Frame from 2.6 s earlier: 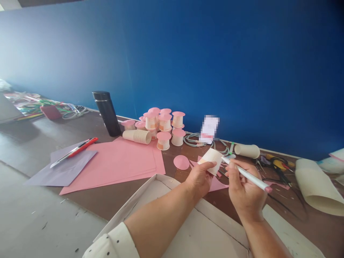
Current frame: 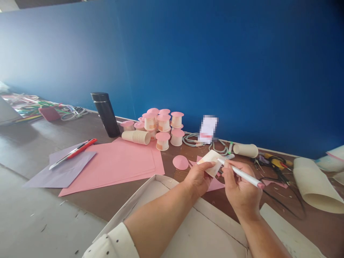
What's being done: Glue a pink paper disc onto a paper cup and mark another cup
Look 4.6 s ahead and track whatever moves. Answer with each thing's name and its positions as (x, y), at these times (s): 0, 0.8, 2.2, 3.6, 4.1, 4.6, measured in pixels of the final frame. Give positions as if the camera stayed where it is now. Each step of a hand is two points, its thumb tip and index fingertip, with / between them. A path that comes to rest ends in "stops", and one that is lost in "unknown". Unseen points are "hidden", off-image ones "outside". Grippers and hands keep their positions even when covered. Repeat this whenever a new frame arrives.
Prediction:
white paper cup: (210, 162) (210, 161) (210, 161) (209, 160) (210, 160) (219, 162)
white marker with pink end: (240, 173) (241, 173) (239, 174) (235, 173) (248, 174) (244, 164)
left hand: (216, 163)/(214, 157) (213, 161)/(211, 156) (215, 163)/(213, 153) (214, 162)/(212, 154) (215, 161)/(213, 151) (220, 166)/(221, 154)
right hand: (226, 166)/(227, 162) (227, 166)/(228, 162) (225, 166)/(226, 163) (222, 166)/(222, 163) (234, 164)/(234, 161) (241, 157)/(243, 153)

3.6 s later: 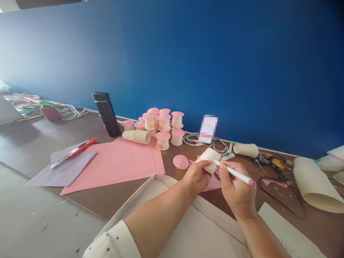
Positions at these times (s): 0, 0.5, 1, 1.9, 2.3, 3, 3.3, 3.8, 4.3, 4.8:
white paper cup: (209, 160) (210, 159) (219, 162) (215, 161) stops
white marker with pink end: (235, 173) (248, 174) (244, 164) (246, 172) (245, 174) (241, 172) stops
left hand: (214, 161)/(212, 154) (215, 161)/(213, 151) (220, 165)/(221, 154) (221, 165)/(218, 157) (223, 166)/(221, 161) (226, 167)/(223, 161) (224, 166)/(222, 160) (222, 165)/(219, 159) (219, 164)/(218, 158) (217, 164)/(215, 157)
right hand: (222, 165)/(222, 163) (234, 163)/(234, 160) (241, 157)/(243, 153) (236, 162)/(232, 157) (229, 164)/(231, 162) (226, 165)/(228, 163) stops

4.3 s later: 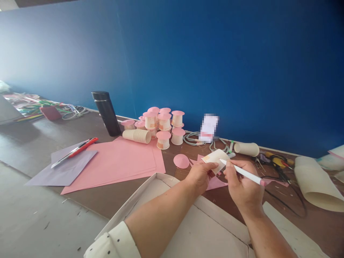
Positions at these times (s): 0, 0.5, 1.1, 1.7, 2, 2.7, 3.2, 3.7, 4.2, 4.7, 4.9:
white paper cup: (216, 161) (216, 161) (221, 160) (221, 166) (220, 166) (216, 161) (217, 161) stops
white marker with pink end: (242, 171) (243, 171) (246, 165) (244, 167) (243, 167) (259, 172) (255, 171) stops
left hand: (220, 163)/(219, 157) (218, 163)/(216, 156) (226, 166)/(225, 156) (225, 170)/(225, 161) (224, 167)/(225, 161) (219, 162)/(219, 156) (223, 164)/(222, 156) stops
right hand: (228, 164)/(229, 163) (228, 164)/(229, 163) (241, 154)/(232, 152) (235, 154)/(228, 154) (234, 154)/(228, 154) (242, 162)/(239, 155) (237, 163)/(234, 158) stops

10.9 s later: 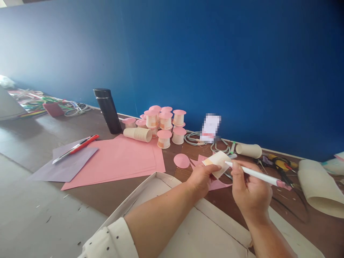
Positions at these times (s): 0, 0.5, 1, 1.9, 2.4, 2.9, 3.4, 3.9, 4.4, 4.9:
white marker with pink end: (254, 173) (252, 174) (251, 173) (264, 178) (259, 176) stops
right hand: (235, 165)/(233, 162) (234, 165)/(232, 163) (232, 165)/(231, 163) (242, 167)/(240, 163) (238, 167)/(236, 163) stops

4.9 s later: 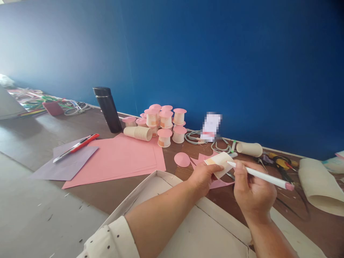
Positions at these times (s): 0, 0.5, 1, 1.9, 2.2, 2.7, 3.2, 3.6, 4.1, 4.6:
white paper cup: (220, 164) (220, 164) (219, 164) (218, 163) (217, 163) (217, 163) (216, 158) (223, 161) (232, 165) (231, 165)
white marker with pink end: (259, 174) (258, 173) (253, 171) (253, 172) (253, 171) (253, 171) (252, 169) (249, 169) hidden hidden
left hand: (226, 166)/(226, 159) (228, 168)/(225, 159) (228, 169)/(227, 162) (224, 167)/(224, 158) (223, 165)/(223, 159) (221, 165)/(221, 157) (217, 160)/(219, 152) (226, 164)/(228, 155) (260, 200)/(250, 171) (247, 196)/(242, 171)
right hand: (239, 165)/(236, 162) (237, 164)/(236, 162) (235, 163)/(234, 162) (235, 163)/(234, 162) (235, 164)/(234, 163) (235, 164)/(233, 163) (243, 159)/(243, 152) (240, 156)/(229, 150) (251, 154)/(226, 153) (247, 155)/(229, 155)

